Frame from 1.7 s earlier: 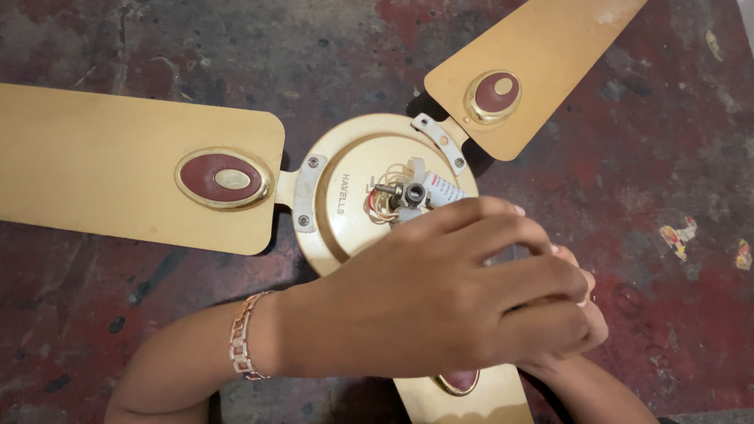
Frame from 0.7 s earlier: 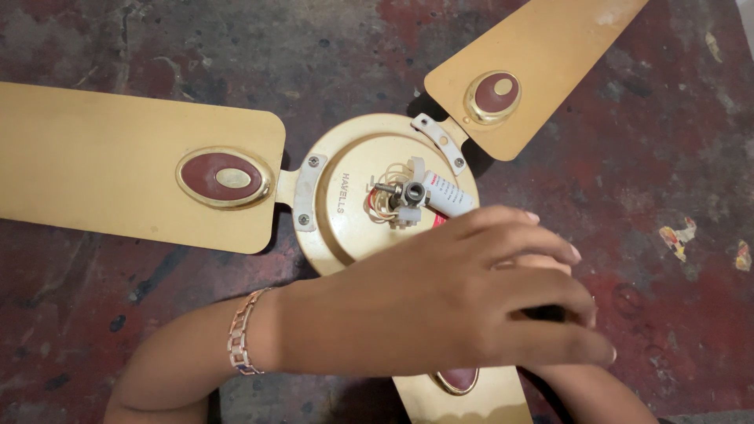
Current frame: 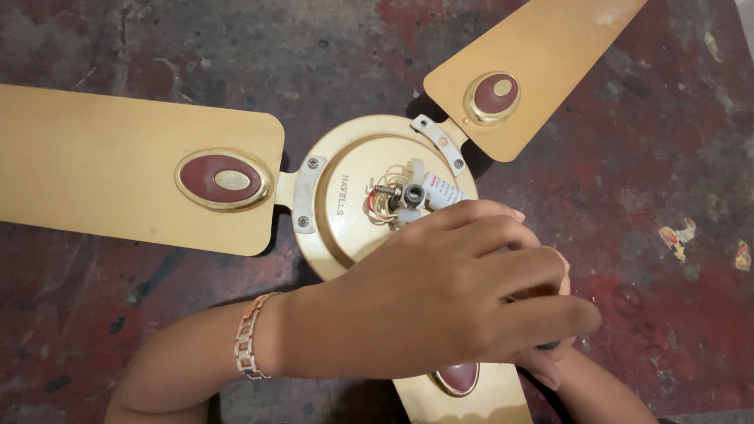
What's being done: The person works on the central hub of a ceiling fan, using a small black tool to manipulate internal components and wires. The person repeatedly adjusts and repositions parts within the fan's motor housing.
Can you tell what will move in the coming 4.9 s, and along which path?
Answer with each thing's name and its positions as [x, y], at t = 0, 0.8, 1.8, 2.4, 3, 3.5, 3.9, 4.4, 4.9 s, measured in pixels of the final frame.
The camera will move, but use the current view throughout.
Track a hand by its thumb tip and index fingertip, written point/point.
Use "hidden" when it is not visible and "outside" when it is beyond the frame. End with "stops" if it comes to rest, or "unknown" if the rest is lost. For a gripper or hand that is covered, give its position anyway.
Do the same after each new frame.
small black screwdriver: [542, 343] [524, 308] [570, 332] hidden hidden hidden [557, 334] [560, 328] [564, 343]
left hand: [521, 331]/[578, 320] [513, 346]/[606, 330] [537, 326]/[590, 312] [533, 327]/[600, 313] [518, 352]/[568, 338] [552, 369]/[590, 367] [543, 351]/[587, 349] [548, 355]/[583, 354] [550, 358]/[601, 369]
right hand: [470, 297]/[472, 249] [463, 307]/[469, 264] [476, 313]/[483, 278] [475, 300]/[478, 280] [475, 296]/[479, 274] [477, 293]/[482, 270] [478, 292]/[485, 266] [480, 289]/[489, 262] [510, 265]/[527, 234]

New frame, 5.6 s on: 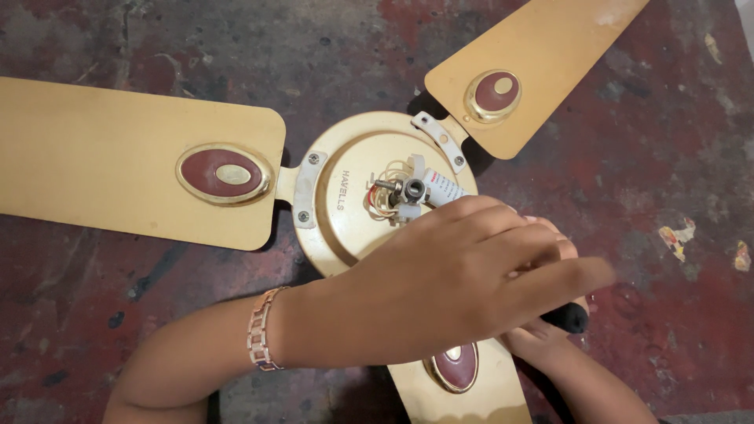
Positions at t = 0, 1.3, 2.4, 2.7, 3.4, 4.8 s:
small black screwdriver: [551, 313] [530, 297] [552, 316] hidden hidden hidden
left hand: [534, 316]/[604, 268] [515, 341]/[587, 325] [497, 363]/[604, 339] [524, 340]/[614, 296] [517, 344]/[586, 314] [514, 342]/[591, 317]
right hand: [481, 298]/[492, 267] [480, 300]/[499, 267] [510, 269]/[540, 231] [478, 304]/[500, 265] [477, 303]/[505, 263] [483, 294]/[516, 251]

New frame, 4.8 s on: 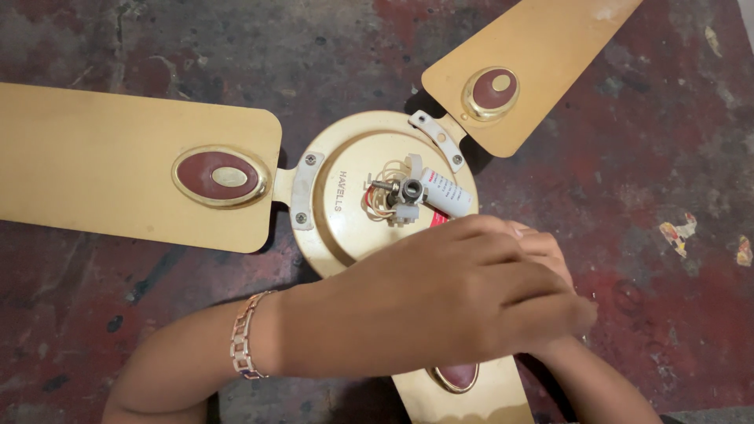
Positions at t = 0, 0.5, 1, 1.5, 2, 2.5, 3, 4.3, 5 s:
small black screwdriver: hidden [536, 296] [536, 305] [532, 289] [528, 279] [557, 317] [562, 317] [533, 279] hidden
left hand: [510, 341]/[588, 316] [547, 310]/[581, 293] [530, 334]/[581, 315] [477, 356]/[562, 310] [526, 314]/[599, 279] [514, 318]/[554, 297] [474, 361]/[586, 308] [517, 325]/[588, 290] [513, 335]/[587, 294]
right hand: [480, 292]/[514, 249] [472, 301]/[507, 256] [469, 313]/[503, 267] [476, 301]/[513, 255] [480, 308]/[521, 250] [495, 293]/[511, 266] [494, 284]/[509, 268] [491, 282]/[512, 265] [470, 296]/[496, 275]

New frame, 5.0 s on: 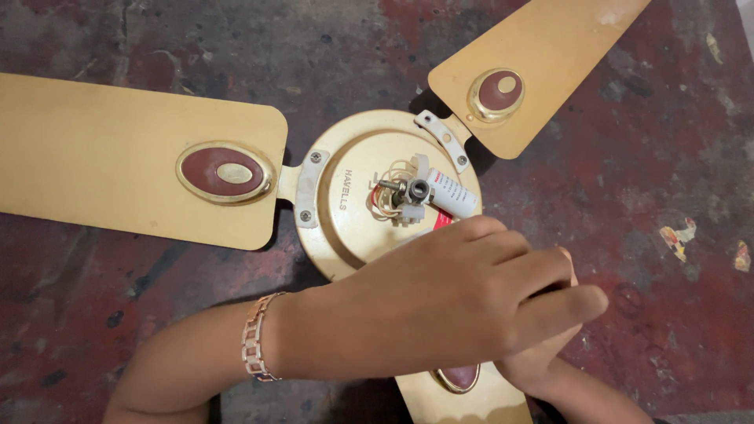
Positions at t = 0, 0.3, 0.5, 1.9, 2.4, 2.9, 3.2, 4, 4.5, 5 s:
small black screwdriver: hidden hidden hidden [519, 324] [513, 330] [480, 301] hidden hidden hidden hidden
left hand: [518, 334]/[592, 294] [561, 345]/[599, 315] [530, 376]/[558, 337] [472, 338]/[491, 309] [467, 340]/[487, 311] [459, 359]/[499, 318] [460, 371]/[486, 316] [415, 325]/[460, 299] [422, 320]/[461, 301] [434, 328]/[460, 308]
right hand: [472, 298]/[499, 277] [484, 296]/[507, 274] [465, 318]/[486, 297] [452, 326]/[471, 309] [448, 326]/[466, 311] [445, 308]/[461, 292] [438, 301]/[453, 289] [439, 287]/[444, 275] [442, 276]/[446, 267] [441, 300]/[438, 283]

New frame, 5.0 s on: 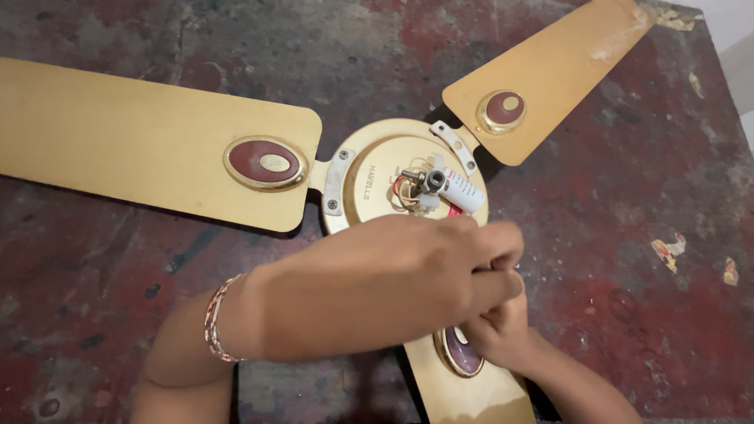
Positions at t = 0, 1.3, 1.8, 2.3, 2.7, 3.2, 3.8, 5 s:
small black screwdriver: hidden [451, 237] [447, 240] [452, 244] [455, 258] [470, 284] [461, 272] [469, 278]
left hand: [453, 305]/[478, 288] [459, 230]/[493, 225] [446, 238]/[481, 239] [460, 245]/[487, 239] [462, 281]/[486, 256] [465, 326]/[480, 278] [473, 279]/[512, 272] [480, 320]/[482, 272]
right hand: [452, 298]/[451, 281] [433, 261]/[453, 211] [425, 265]/[442, 219] [435, 260]/[445, 234] [449, 270]/[445, 256] [463, 298]/[451, 274] [458, 294]/[473, 238] [463, 310]/[459, 249]

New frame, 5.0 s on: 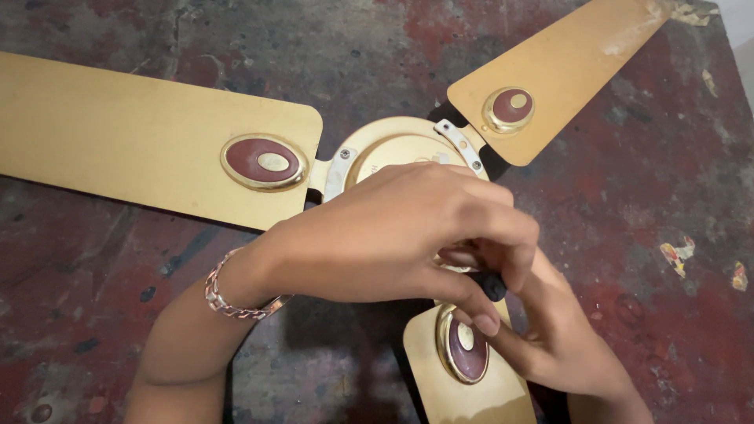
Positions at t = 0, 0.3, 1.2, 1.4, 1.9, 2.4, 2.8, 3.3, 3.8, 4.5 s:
small black screwdriver: [478, 281] [476, 281] [476, 297] [478, 298] [494, 301] [494, 314] [484, 301] hidden hidden [495, 315]
left hand: [492, 326]/[494, 276] [501, 344]/[481, 261] [494, 364]/[504, 302] [490, 368]/[513, 285] [499, 347]/[524, 299] [489, 351]/[511, 305] [507, 359]/[539, 296] [487, 303]/[556, 316] [484, 310]/[507, 316] [502, 362]/[521, 282]
right hand: [471, 313]/[468, 251] [481, 293]/[484, 263] [480, 339]/[525, 319] [473, 322]/[495, 286] [460, 314]/[489, 262] [460, 321]/[484, 275] [486, 311]/[492, 284] [503, 316]/[471, 293] [472, 319]/[471, 289] [471, 329]/[484, 284]

